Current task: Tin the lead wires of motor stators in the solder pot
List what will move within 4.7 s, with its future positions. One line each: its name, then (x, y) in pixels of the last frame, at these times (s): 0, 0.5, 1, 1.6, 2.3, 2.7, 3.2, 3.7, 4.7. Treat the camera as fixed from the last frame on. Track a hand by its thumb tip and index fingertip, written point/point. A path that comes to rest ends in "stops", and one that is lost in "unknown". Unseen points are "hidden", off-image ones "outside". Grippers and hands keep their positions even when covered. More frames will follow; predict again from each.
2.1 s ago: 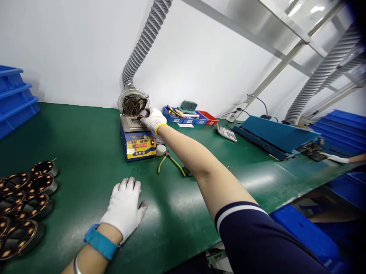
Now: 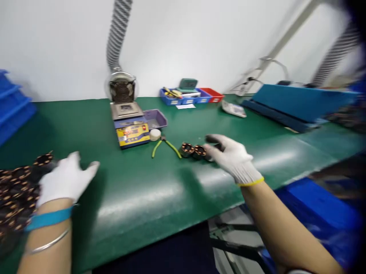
black stator with copper windings: (244, 146) (234, 156) stops
black stator with copper windings: hidden (124, 166) (136, 170) (139, 161) (143, 122) (127, 90) (126, 94) (122, 95) (132, 100)
right hand: (204, 147)/(205, 139) (131, 185)/(127, 164) (135, 172)/(129, 167) (136, 168)/(140, 149) (139, 126)/(145, 112) (127, 96)/(128, 86) (126, 101)/(126, 91) (118, 100)/(123, 90) (130, 103)/(132, 95)

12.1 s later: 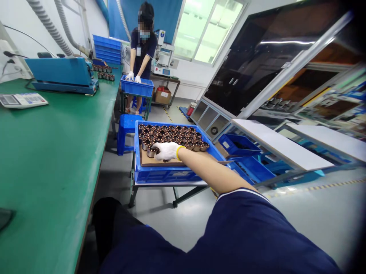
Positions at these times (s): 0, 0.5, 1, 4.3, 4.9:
black stator with copper windings: (152, 151) (144, 154) hidden hidden hidden
right hand: (156, 161)/(153, 151) (143, 157)/(145, 154) outside unknown

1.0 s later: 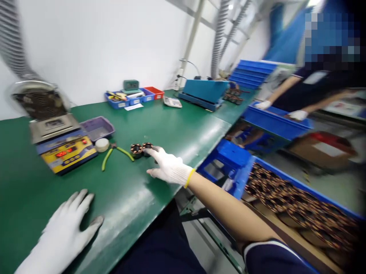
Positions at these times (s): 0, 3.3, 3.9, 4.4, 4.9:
bunch of black and copper stators: hidden outside (5, 247) (8, 235) outside
left hand: (99, 216)/(91, 196) outside outside (3, 252)/outside outside

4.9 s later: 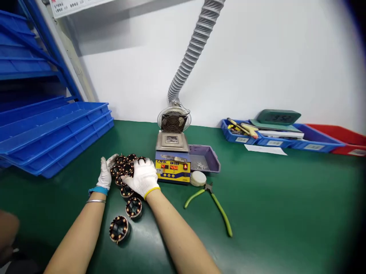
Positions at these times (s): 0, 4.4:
bunch of black and copper stators: (126, 177) (129, 190)
left hand: (101, 158)/(118, 156) (113, 269)/(92, 227)
right hand: (121, 176)/(136, 165) (133, 273)/(137, 232)

